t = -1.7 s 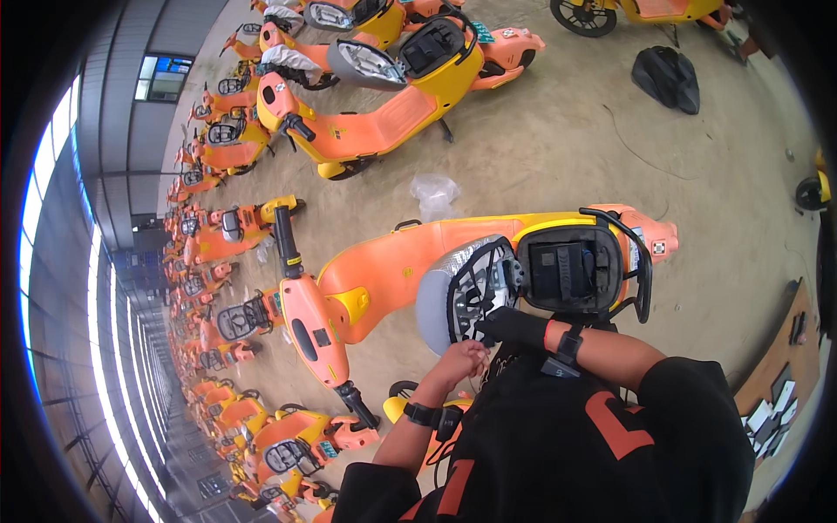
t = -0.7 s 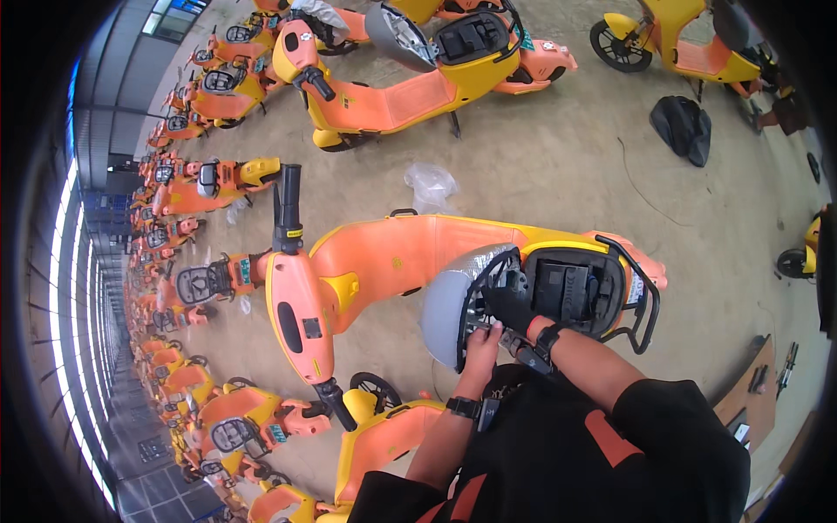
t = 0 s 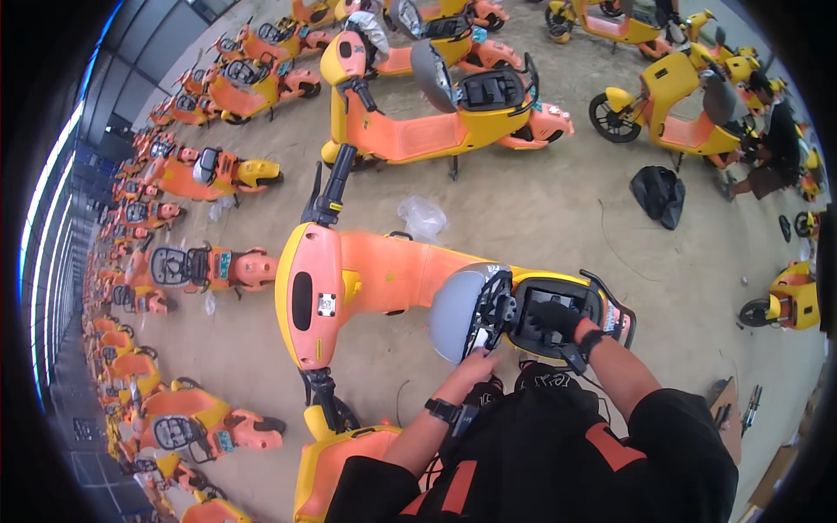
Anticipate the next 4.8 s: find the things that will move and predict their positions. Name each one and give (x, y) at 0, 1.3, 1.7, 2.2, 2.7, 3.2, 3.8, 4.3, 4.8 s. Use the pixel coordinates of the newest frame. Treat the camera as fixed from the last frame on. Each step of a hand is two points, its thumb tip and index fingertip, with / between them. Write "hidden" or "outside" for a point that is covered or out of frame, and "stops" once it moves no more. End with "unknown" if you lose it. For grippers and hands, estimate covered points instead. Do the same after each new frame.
left hand: (498, 356)/(494, 356) (458, 317)/(421, 306) (452, 283)/(427, 280) (444, 293)/(422, 295) (578, 330)/(567, 336) (591, 322)/(583, 329) (583, 256)/(580, 255) (528, 285)/(531, 285) (525, 217)/(526, 217)
right hand: (533, 315)/(530, 320) (647, 423)/(645, 424) (683, 402)/(680, 402) (703, 343)/(699, 352) (718, 301)/(721, 309) (711, 256)/(716, 266) (665, 187)/(666, 193) (491, 51)/(486, 52) (382, 32)/(376, 18)

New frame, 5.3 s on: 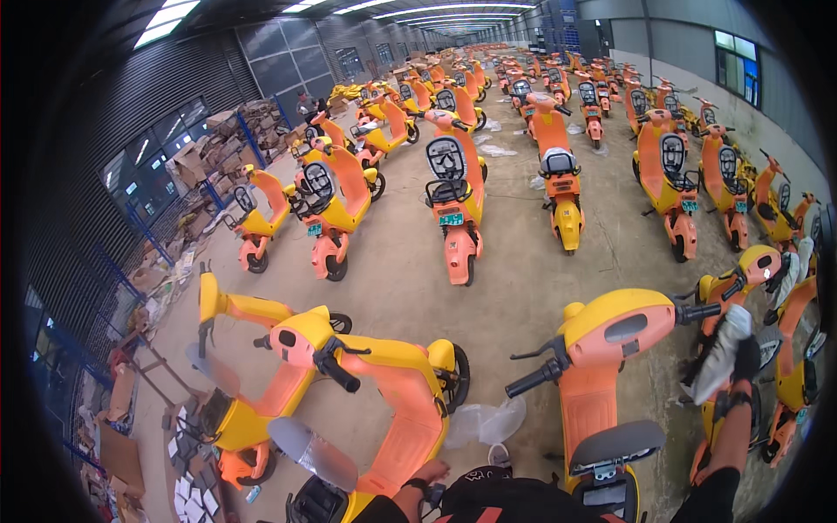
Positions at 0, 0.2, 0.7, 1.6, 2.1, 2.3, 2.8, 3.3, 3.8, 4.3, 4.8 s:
grey seat cover with silver foil lining and black straps: (718, 354) (762, 365) (675, 432) (595, 499) (577, 497) (577, 491) (585, 501) (575, 506) (559, 522) outside outside
left hand: (449, 467)/(449, 471) (495, 447)/(491, 452) (621, 389)/(651, 399) (609, 451)/(609, 447) (602, 482)/(605, 466) (594, 473)/(597, 458) (570, 509)/(611, 487) (580, 457)/(596, 460) (569, 488)/(586, 498) outside outside
right hand: (742, 345)/(745, 338) (783, 381)/(786, 376) (677, 487)/(676, 491) outside/(644, 518) (591, 503)/(630, 495) (588, 513)/(622, 493) (627, 513)/(640, 503) outside/(636, 513) outside outside outside

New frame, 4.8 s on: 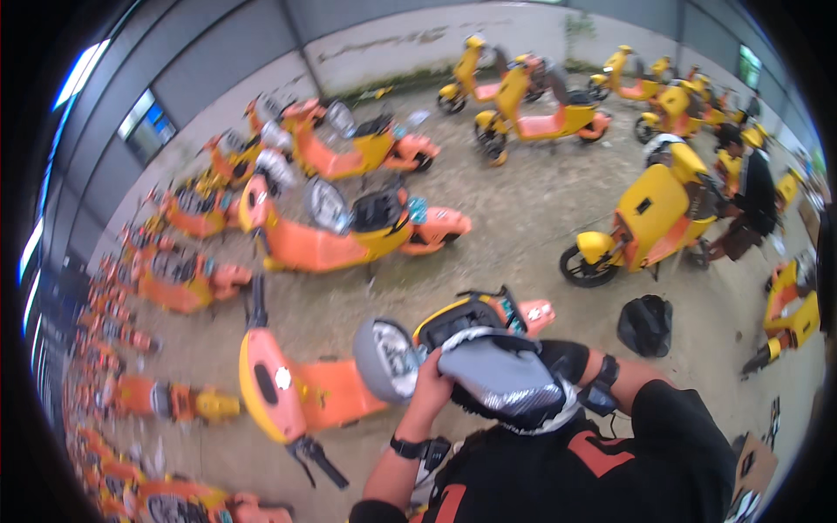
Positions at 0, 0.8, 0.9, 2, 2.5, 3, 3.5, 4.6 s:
grey seat cover with silver foil lining and black straps: (507, 380) (492, 354) (486, 351) (444, 394) (499, 395) (517, 359) (504, 349) (588, 339)
left hand: (457, 370)/(457, 349) (429, 353)/(441, 335) (433, 355)/(442, 332) (365, 376)/(383, 364) (409, 383)/(411, 358) (467, 382)/(485, 364) (500, 365)/(510, 340) unknown
right hand: (520, 390)/(495, 382) (561, 329)/(546, 317) (549, 314)/(543, 305) (508, 375)/(490, 367) (552, 362)/(541, 358) (570, 332)/(563, 315) (559, 359)/(570, 330) (635, 346)/(633, 342)

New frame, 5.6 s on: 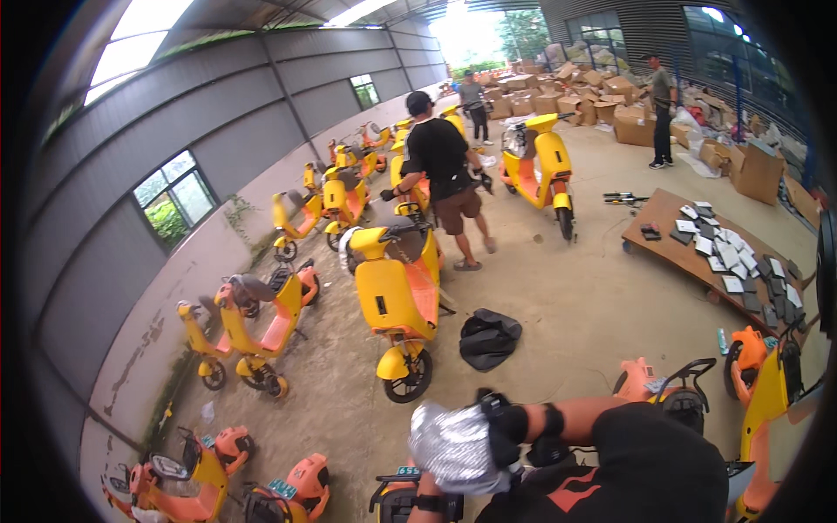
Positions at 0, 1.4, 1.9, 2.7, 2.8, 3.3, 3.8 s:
grey seat cover with silver foil lining and black straps: (458, 447) (403, 456) (395, 450) (404, 441) (402, 435) (442, 429) (410, 440)
left hand: (446, 439)/(464, 430) outside/(365, 498) (372, 510)/(365, 485) (392, 480)/(387, 464) (385, 481)/(382, 465) (421, 455)/(435, 440) (395, 485)/(381, 478)
right hand: (459, 454)/(436, 441) (451, 374)/(448, 380) (455, 386)/(423, 402) (456, 450)/(434, 431) (460, 440)/(443, 427) (452, 451)/(430, 435) (424, 417)/(411, 405)

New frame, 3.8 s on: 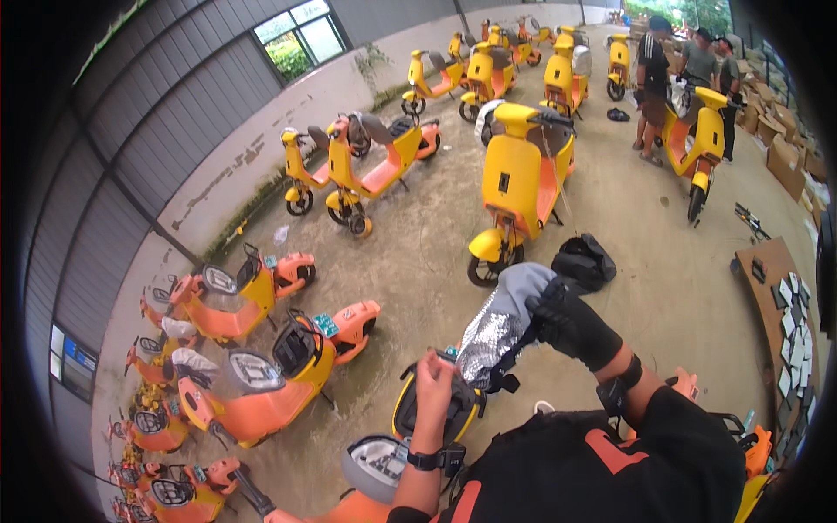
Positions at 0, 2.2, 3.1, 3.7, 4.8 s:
grey seat cover with silver foil lining and black straps: (505, 324) (470, 373) (495, 403) (512, 382) (511, 392)
left hand: (455, 365)/(444, 351) (438, 371)/(464, 364) (425, 343)/(437, 356) (421, 295)/(422, 315) (412, 322)/(422, 335)
right hand: (532, 307)/(523, 288) (503, 327)/(486, 330) (567, 379)/(518, 378) (550, 399)/(511, 390) (526, 356)/(507, 349)

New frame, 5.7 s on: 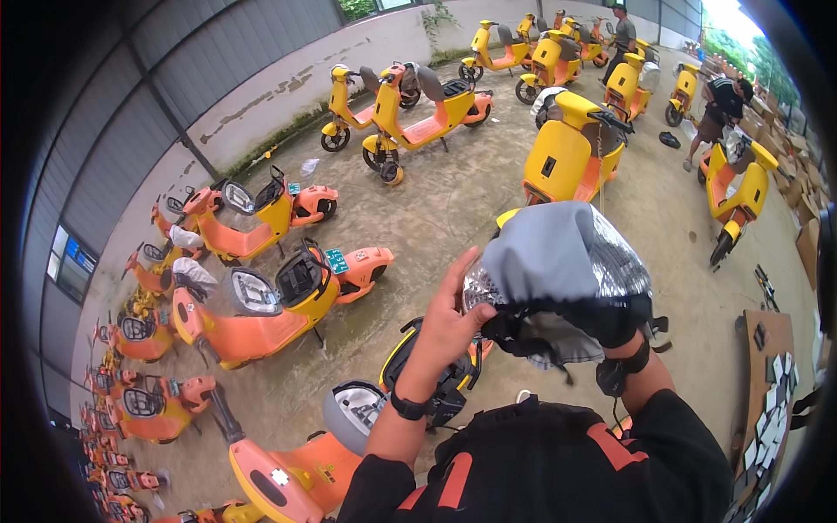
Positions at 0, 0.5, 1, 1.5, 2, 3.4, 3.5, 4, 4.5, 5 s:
grey seat cover with silver foil lining and black straps: (560, 275) (544, 276) (561, 278) (503, 314) (516, 350) (527, 356) (529, 355) (547, 381) (567, 308) (545, 325)
left hand: (494, 301)/(475, 255) (516, 327)/(502, 298) (545, 358)/(542, 360) (555, 381)/(553, 385) (451, 313)/(466, 303) (470, 301)/(479, 306) (475, 294)/(484, 295) (489, 323)/(495, 323) (537, 363)/(540, 304) (508, 329)/(529, 297)
right hand: (554, 293)/(545, 258) (523, 292)/(515, 279) (529, 262)/(532, 239) (525, 309)/(523, 277) (530, 335)/(523, 301) (566, 383)/(566, 344) (567, 384)/(567, 345) (571, 367)/(571, 327) (546, 330)/(542, 302) (538, 361)/(525, 347)

